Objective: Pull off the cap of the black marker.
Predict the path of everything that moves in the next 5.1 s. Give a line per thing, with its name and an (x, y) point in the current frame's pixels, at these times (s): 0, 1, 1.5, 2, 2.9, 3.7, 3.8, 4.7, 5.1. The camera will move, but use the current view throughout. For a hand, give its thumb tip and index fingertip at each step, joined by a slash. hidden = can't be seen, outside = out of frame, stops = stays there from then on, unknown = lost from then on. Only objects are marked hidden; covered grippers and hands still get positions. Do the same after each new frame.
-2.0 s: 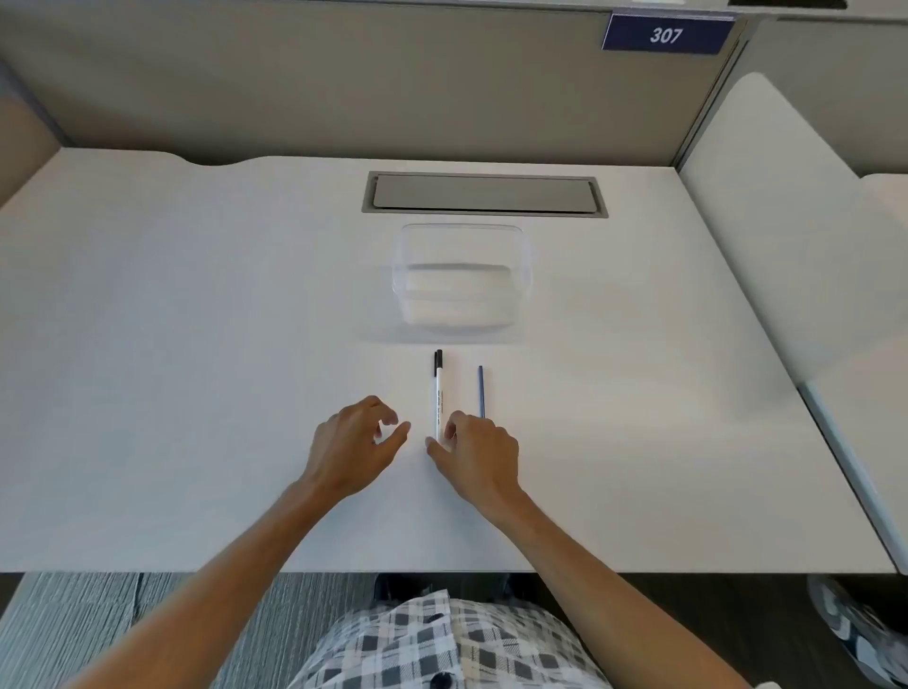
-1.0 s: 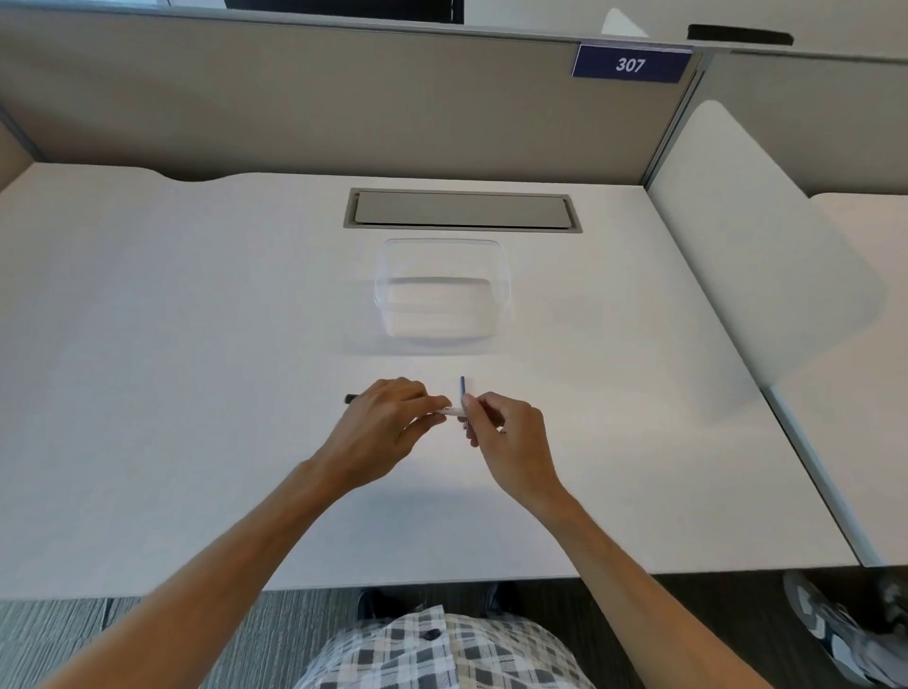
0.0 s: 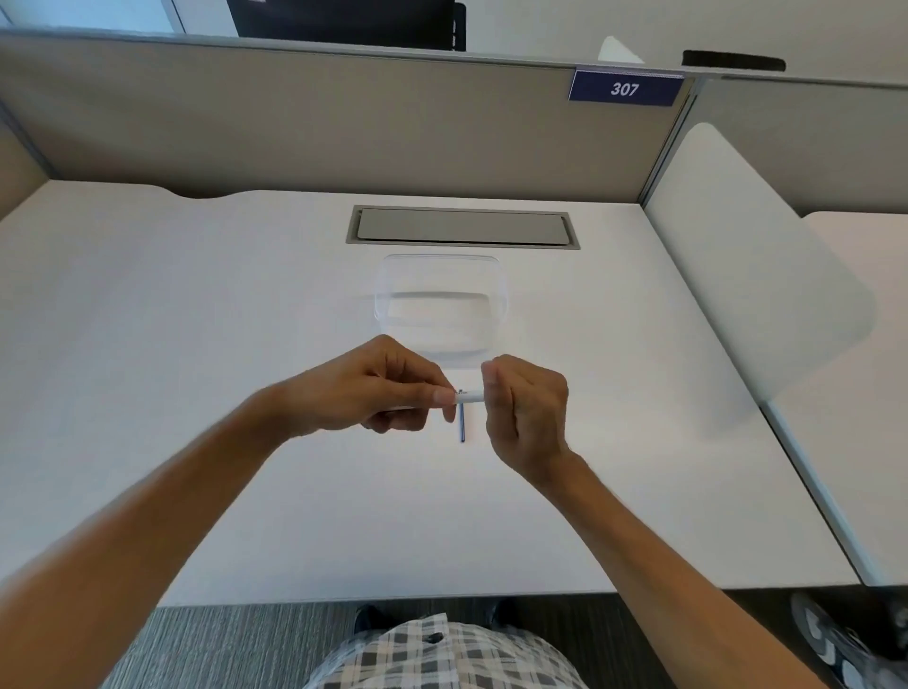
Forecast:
white marker with black cap: (460, 396) (452, 389) (428, 351) (447, 375) (453, 361) (400, 337) stops
left hand: (451, 393)/(450, 419) (448, 380)/(415, 416) (443, 359)/(436, 353) (436, 374)/(424, 403) (447, 354)/(440, 375) (427, 337)/(423, 338) (425, 339)/(421, 338) (429, 342)/(422, 333) (425, 347)/(419, 337)
right hand: (501, 341)/(498, 395) (493, 333)/(501, 383) (494, 318)/(501, 383) (504, 316)/(507, 366) (504, 298)/(508, 366) (471, 339)/(464, 353) (473, 339)/(462, 348) (478, 325)/(466, 362) (472, 345)/(466, 356)

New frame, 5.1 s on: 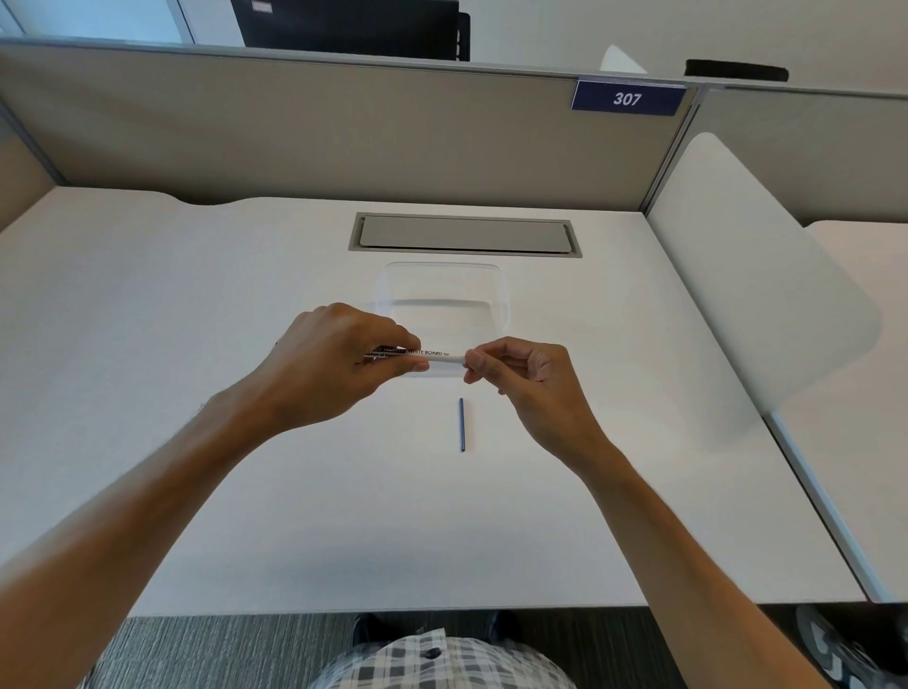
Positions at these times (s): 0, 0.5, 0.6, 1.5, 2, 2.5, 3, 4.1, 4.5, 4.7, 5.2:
white marker with black cap: (400, 352) (399, 352) (399, 352) (394, 355) (396, 352) (394, 351) (394, 351) (402, 374) (411, 368) (409, 364) (385, 354)
left hand: (425, 358)/(419, 348) (429, 357)/(422, 346) (428, 357)/(422, 346) (424, 360)/(418, 352) (425, 359)/(419, 349) (422, 357)/(417, 346) (420, 357)/(417, 345) (452, 389)/(452, 366) (455, 374)/(468, 389) (454, 371)/(481, 387) (439, 352)/(429, 369)
right hand: (472, 356)/(466, 367) (479, 341)/(468, 374) (477, 345)/(468, 376) (477, 359)/(469, 374) (476, 349)/(466, 377) (468, 351)/(463, 369) (469, 360)/(465, 365) (469, 332)/(488, 405) (468, 327)/(481, 407) (475, 325)/(470, 377) (471, 331)/(466, 372)

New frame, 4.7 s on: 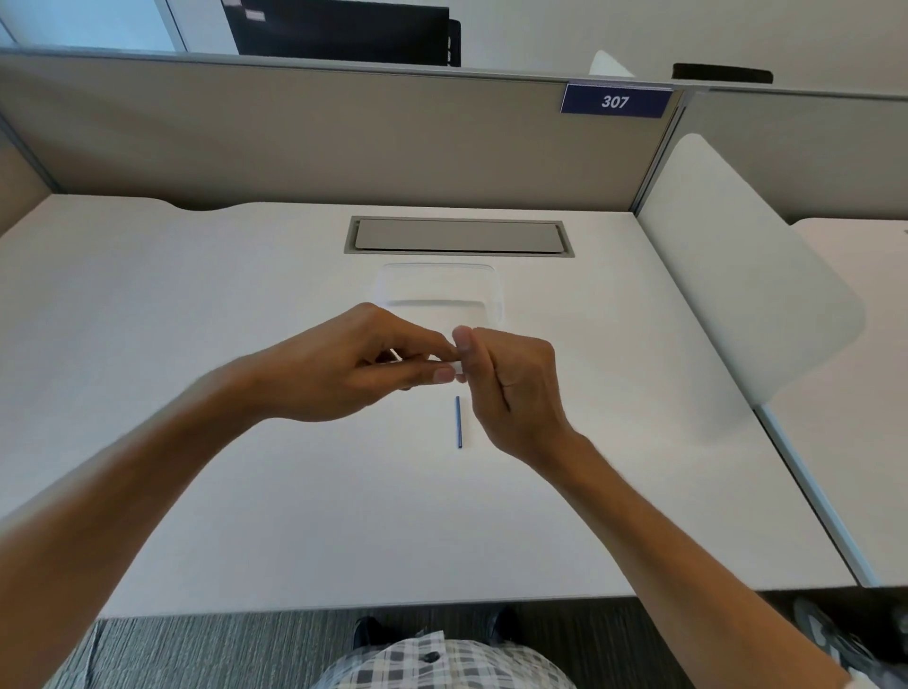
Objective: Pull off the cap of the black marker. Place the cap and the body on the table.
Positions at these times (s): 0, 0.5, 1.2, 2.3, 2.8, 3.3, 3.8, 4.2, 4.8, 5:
white marker with black cap: (406, 357) (383, 348) (383, 339) (373, 340) (356, 342) (325, 340) (302, 352) (290, 355) (309, 363) (330, 369)
short black marker end cap: hidden (458, 347) (457, 345) (456, 350) (448, 358) (433, 357) (409, 406) (402, 420) stops
left hand: (449, 363)/(475, 377) (435, 345)/(425, 362) (427, 342)/(437, 333) (420, 348)/(433, 338) (405, 352)/(420, 345) (373, 346)/(386, 345) (354, 358)/(365, 360) (342, 360)/(355, 361) (356, 367)/(369, 371) (378, 369)/(383, 379)
right hand: (469, 317)/(465, 370) (465, 326)/(462, 366) (467, 336)/(460, 366) (464, 344)/(459, 355) (457, 362)/(457, 352) (445, 371)/(444, 368) (409, 411)/(414, 418) (396, 438)/(402, 445) (403, 398)/(404, 394) (402, 391)/(405, 368)

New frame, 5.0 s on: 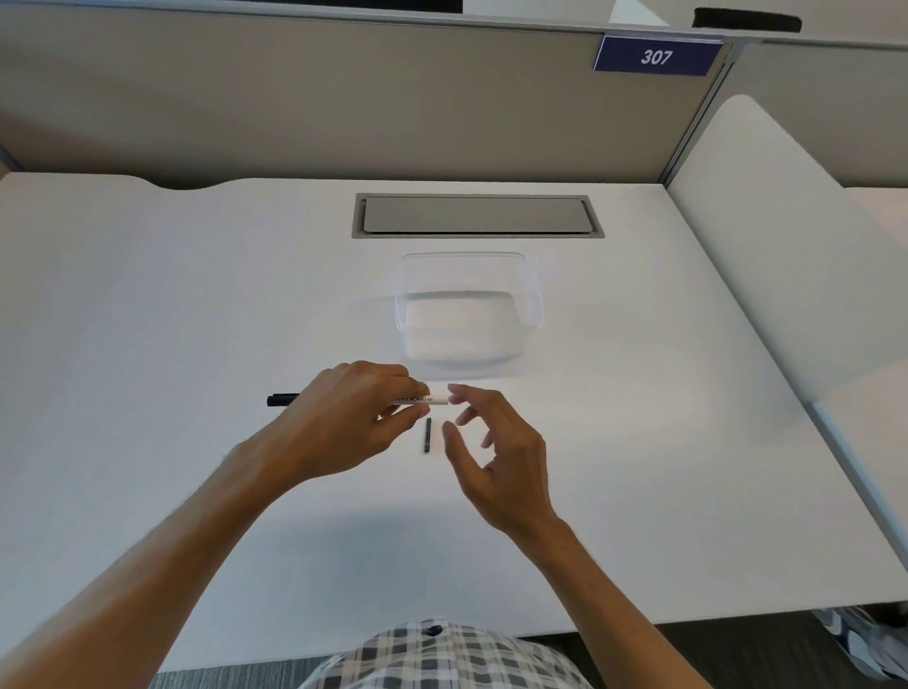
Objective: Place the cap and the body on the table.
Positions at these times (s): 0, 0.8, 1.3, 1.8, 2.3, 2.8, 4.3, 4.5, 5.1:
white marker with black cap: (369, 401) (461, 406) (461, 416) (495, 410) (467, 436) (480, 423) (467, 439) (475, 418) (464, 436)
left hand: (427, 401)/(429, 406) (467, 403)/(474, 412) (468, 404)/(465, 386) (397, 440)/(375, 412) (379, 460)/(361, 417) stops
right hand: (452, 421)/(452, 392) (506, 410)/(504, 400) (499, 431)/(495, 422) (481, 439)/(483, 436) (464, 453)/(465, 449) (470, 438)/(477, 436) (463, 450)/(472, 449) (465, 429)/(474, 428) (459, 450)/(469, 452)

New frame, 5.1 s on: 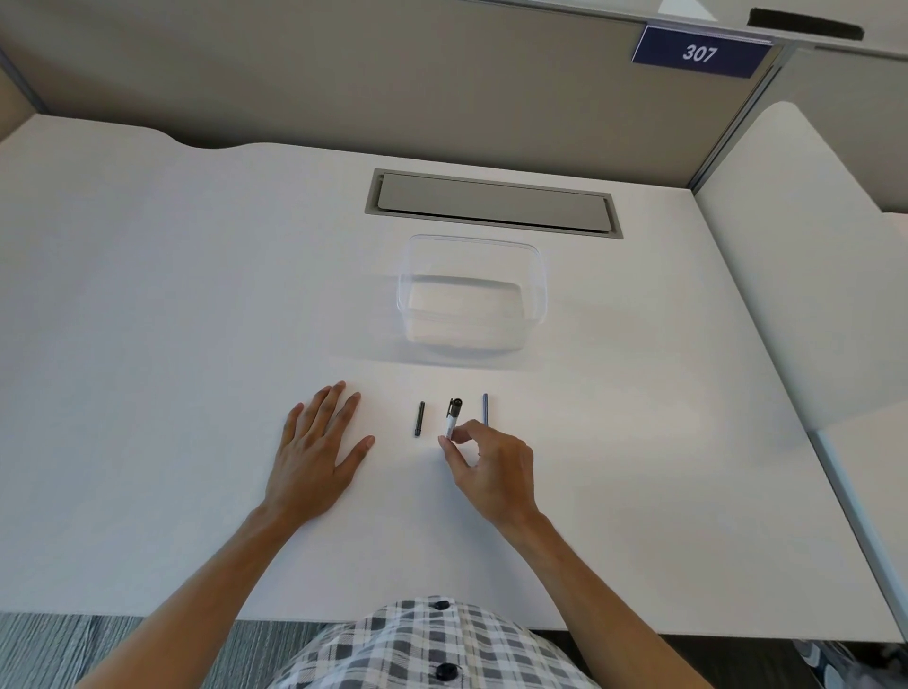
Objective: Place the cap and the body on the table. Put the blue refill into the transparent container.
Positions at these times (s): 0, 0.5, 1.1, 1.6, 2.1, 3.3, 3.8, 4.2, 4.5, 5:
white marker with black cap: (451, 423) (469, 404) (462, 408) (451, 425) (462, 394) (473, 381) (448, 432) (390, 440) (376, 451) (374, 444)
blue refill stick: hidden hidden hidden hidden (445, 443) (450, 420) (450, 420) (450, 420) (450, 421) (457, 391)
left hand: (363, 437)/(352, 393) (364, 438)/(352, 394) (364, 438)/(352, 394) (363, 437)/(352, 393) (364, 437)/(352, 394) (378, 433)/(365, 402) (434, 445)/(432, 430) (388, 446)/(387, 447) (373, 456)/(372, 455) (372, 449)/(371, 448)
right hand: (445, 437)/(455, 440) (454, 410)/(464, 415) (451, 425)/(461, 430) (444, 441)/(450, 444) (452, 415)/(458, 422) (487, 384)/(492, 390) (451, 430)/(453, 438) (462, 408)/(472, 410) (451, 414)/(464, 426) (461, 397)/(466, 400)

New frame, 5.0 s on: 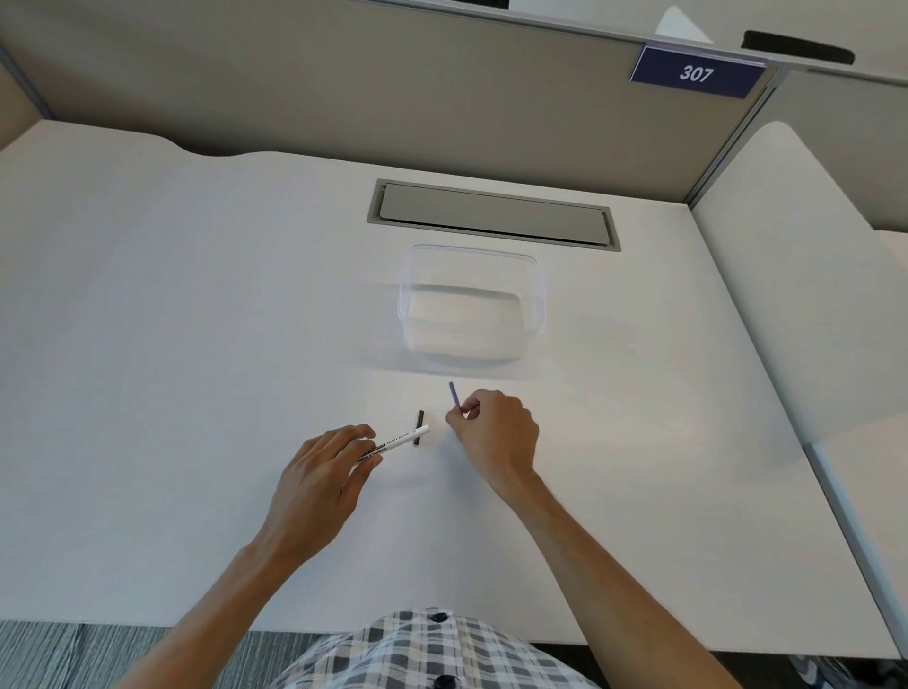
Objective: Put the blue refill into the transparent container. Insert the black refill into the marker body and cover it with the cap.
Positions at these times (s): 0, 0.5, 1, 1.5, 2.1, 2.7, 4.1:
white marker with black cap: (373, 452) (379, 442) (380, 441) (387, 438) (385, 430) (391, 430) (404, 440)
blue refill stick: (486, 430) (486, 430) (486, 430) (489, 427) (476, 413) (485, 423) hidden
blue refill stick: (457, 401) (487, 289) (476, 299) stops
left hand: (372, 457)/(370, 456) (377, 447)/(376, 447) (377, 446)/(376, 445) (386, 444)/(382, 442) (382, 436)/(380, 432) (388, 436)/(390, 432) (404, 445)/(401, 446)
right hand: (461, 406)/(465, 409) (500, 290)/(503, 293) (500, 321)/(502, 324) (482, 435)/(494, 442) (490, 428)/(485, 432) (501, 425)/(492, 424) (475, 418)/(463, 416)

